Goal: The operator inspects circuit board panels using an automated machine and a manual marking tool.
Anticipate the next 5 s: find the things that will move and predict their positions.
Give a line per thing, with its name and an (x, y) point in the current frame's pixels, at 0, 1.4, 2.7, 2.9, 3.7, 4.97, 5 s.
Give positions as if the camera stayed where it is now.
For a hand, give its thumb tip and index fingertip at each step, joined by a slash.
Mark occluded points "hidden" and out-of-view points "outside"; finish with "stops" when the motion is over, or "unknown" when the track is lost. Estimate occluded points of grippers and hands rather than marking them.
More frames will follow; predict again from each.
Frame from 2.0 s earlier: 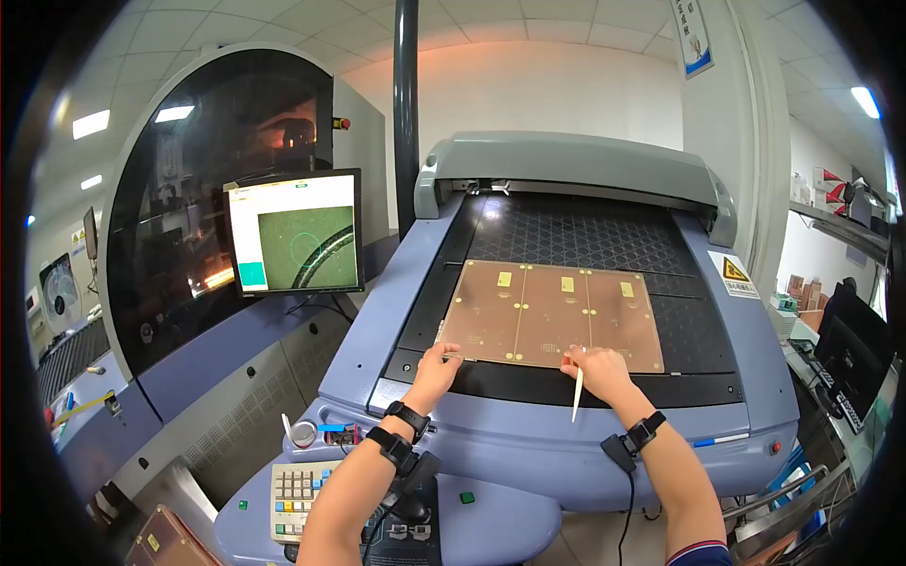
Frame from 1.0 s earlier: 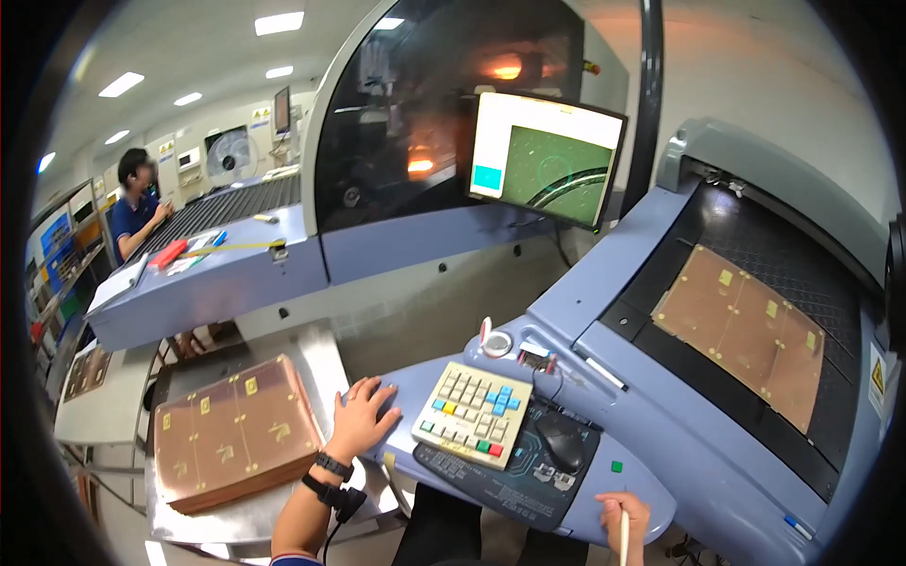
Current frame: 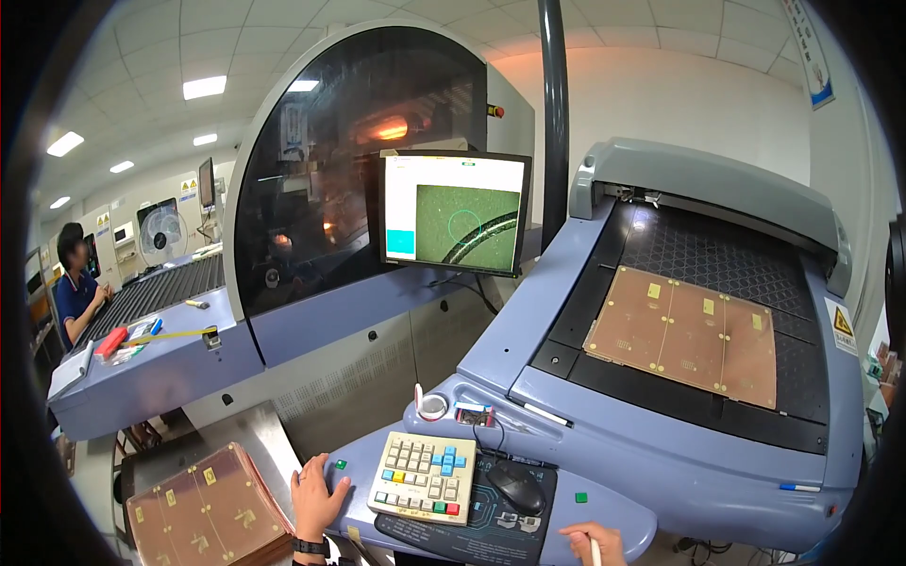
copper circuit board panel: (685, 334) (724, 382) hidden hidden hidden hidden hidden
white pen-shaped marking tool: (596, 552) (742, 453) hidden hidden hidden (312, 564) (319, 561)
left hand: (349, 485)/(325, 461) (537, 395)/(561, 412) outside outside outside unknown
right hand: (569, 538)/(564, 532) (755, 422)/(758, 417) unknown

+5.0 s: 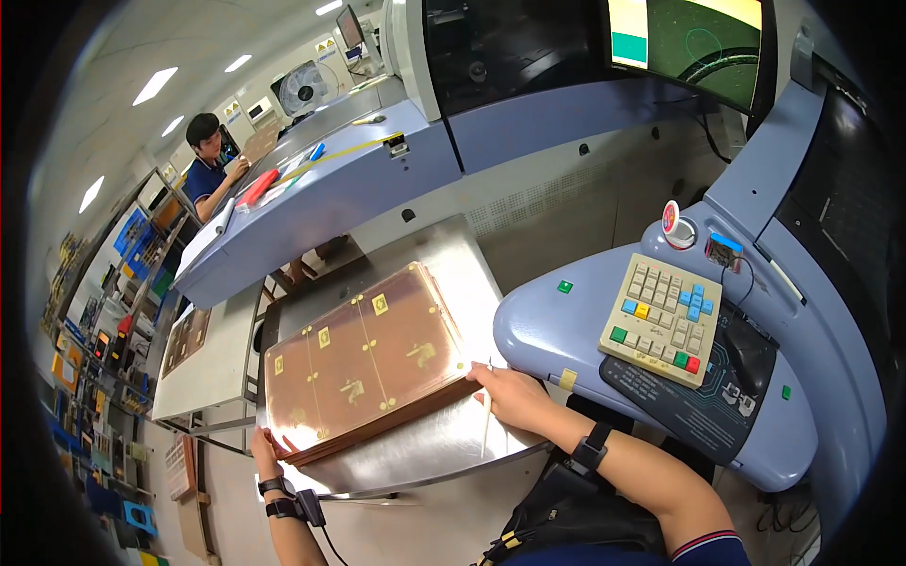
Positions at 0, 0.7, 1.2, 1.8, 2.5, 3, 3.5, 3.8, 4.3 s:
copper circuit board panel: (361, 362) (305, 360) (727, 203) hidden hidden hidden hidden hidden hidden
white pen-shaped marking tool: (487, 410) (471, 404) (845, 329) hidden hidden hidden hidden hidden (798, 476)
left hand: (256, 424)/(271, 437) (211, 450)/(222, 442) (292, 249)/(329, 236) (838, 232)/(835, 206) (847, 286)/(843, 254) (839, 290)/(837, 252) (838, 293)/(835, 252) (841, 294)/(838, 248) (657, 274)/(661, 263)
right hand: (477, 395)/(477, 377) (445, 382)/(449, 353) (826, 280)/(798, 258) unknown

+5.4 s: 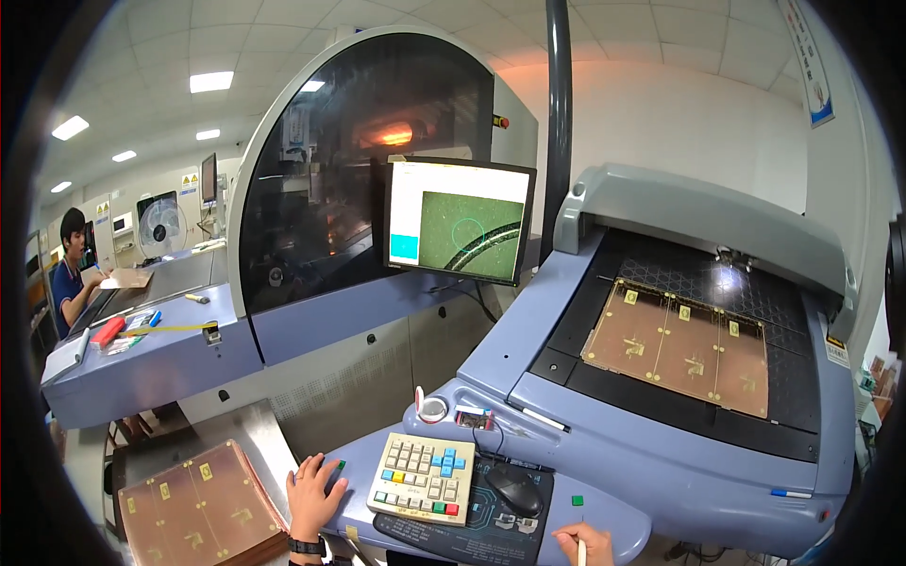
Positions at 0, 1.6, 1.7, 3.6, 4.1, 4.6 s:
white pen-shaped marking tool: (582, 552) (563, 564) (561, 563) outside (564, 562) (592, 551)
left hand: (346, 485)/(336, 466) (304, 480)/(313, 460) (326, 473)/(337, 451) unknown
right hand: (562, 536)/(563, 535) (544, 530)/(546, 526) (543, 529)/(544, 526) (550, 534)/(553, 532) (547, 529)/(549, 527) (566, 521)/(559, 519)

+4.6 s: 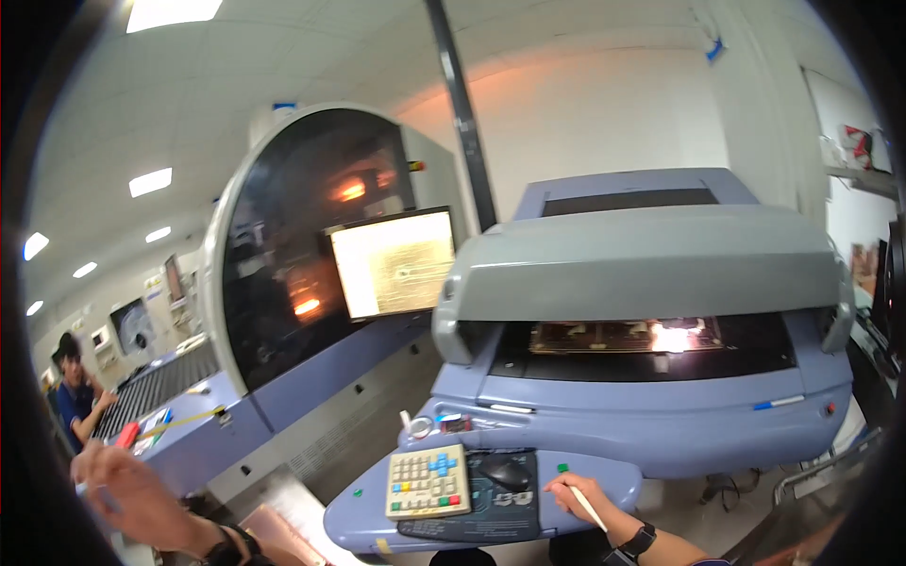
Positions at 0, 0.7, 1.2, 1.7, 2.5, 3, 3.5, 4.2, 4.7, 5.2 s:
white pen-shaped marking tool: (587, 507) (723, 347) (715, 339) (722, 332) (724, 327) (725, 326) (723, 327) (726, 325) (724, 324) (724, 335)
right hand: (553, 486)/(548, 487) (698, 339)/(699, 338) (694, 336)/(697, 327) (702, 334)/(706, 330) (703, 332)/(708, 313) (703, 333)/(706, 311) (700, 332)/(704, 313) (702, 333)/(703, 316) (702, 332)/(704, 314) (704, 336)/(704, 332)

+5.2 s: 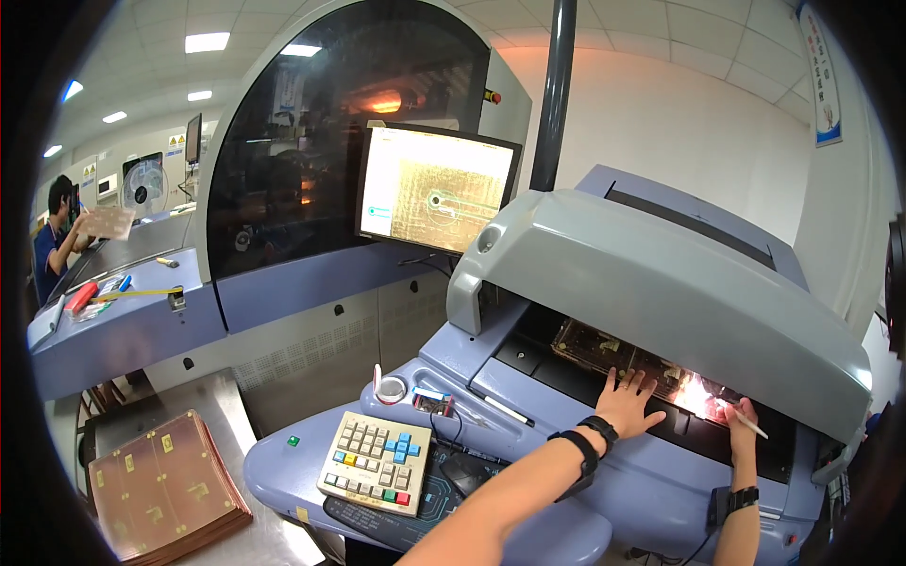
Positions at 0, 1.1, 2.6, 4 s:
copper circuit board panel: (646, 371) (646, 371) (646, 371) (756, 332)
white pen-shaped marking tool: (746, 420) (529, 550) (677, 442) (763, 397)
left hand: (660, 415)/(652, 380) (301, 455)/(294, 446) (293, 453)/(281, 440) (616, 365)/(621, 383)
right hand: (728, 411)/(729, 407) (515, 554)/(512, 542) (667, 439)/(673, 418) (753, 375)/(748, 370)

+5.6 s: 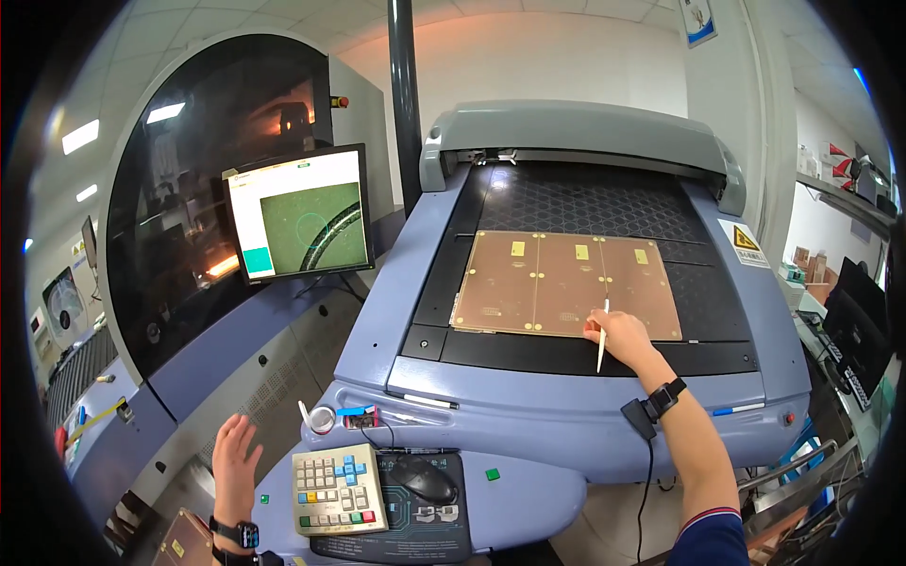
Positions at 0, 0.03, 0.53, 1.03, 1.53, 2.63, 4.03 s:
copper circuit board panel: (569, 284) (567, 285) (557, 287) (557, 287) (557, 287) (557, 287) (594, 365)
white pen-shaped marking tool: (602, 340) (601, 340) (608, 342) (555, 361) (535, 526) (602, 403) (643, 450)
left hand: (234, 430)/(241, 415) (228, 440)/(235, 426) (256, 511)/(250, 497) (252, 518)/(244, 505) (280, 518)/(266, 503) (238, 513)/(230, 504) (441, 362)/(456, 365)
right hand: (587, 333)/(594, 325) (589, 334)/(595, 326) (592, 336)/(595, 327) (543, 350)/(545, 332) (492, 510)/(491, 514) (588, 396)/(585, 380) (646, 437)/(647, 423)

